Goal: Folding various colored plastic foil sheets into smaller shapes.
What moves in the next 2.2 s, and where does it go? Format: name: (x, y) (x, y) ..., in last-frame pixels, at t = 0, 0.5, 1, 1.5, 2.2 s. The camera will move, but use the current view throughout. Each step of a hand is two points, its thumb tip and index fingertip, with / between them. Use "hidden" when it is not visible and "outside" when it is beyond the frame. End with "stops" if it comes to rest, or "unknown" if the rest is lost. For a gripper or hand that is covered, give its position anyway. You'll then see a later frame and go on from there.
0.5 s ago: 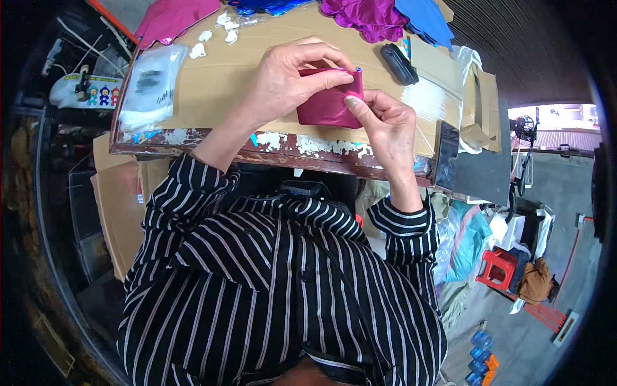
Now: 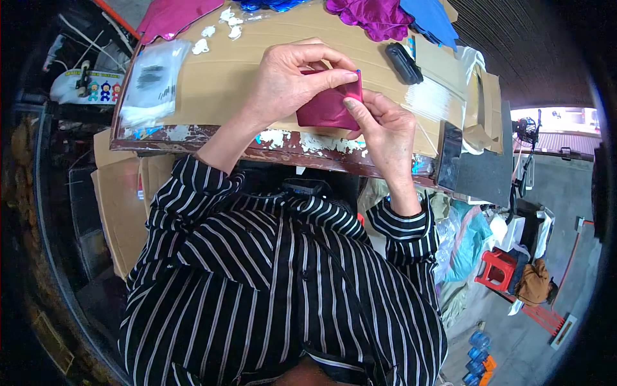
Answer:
folded magenta foil sheet: (329, 99) (325, 107) (323, 88) (324, 71) (331, 79)
left hand: (347, 79)/(351, 70) (350, 75)/(352, 72) (341, 55)/(342, 56) (307, 37)/(309, 35) (316, 47)/(318, 44)
right hand: (348, 101)/(346, 92) (345, 102)/(341, 95) (342, 73)/(340, 83) (346, 66)/(356, 62) (361, 72)/(349, 67)

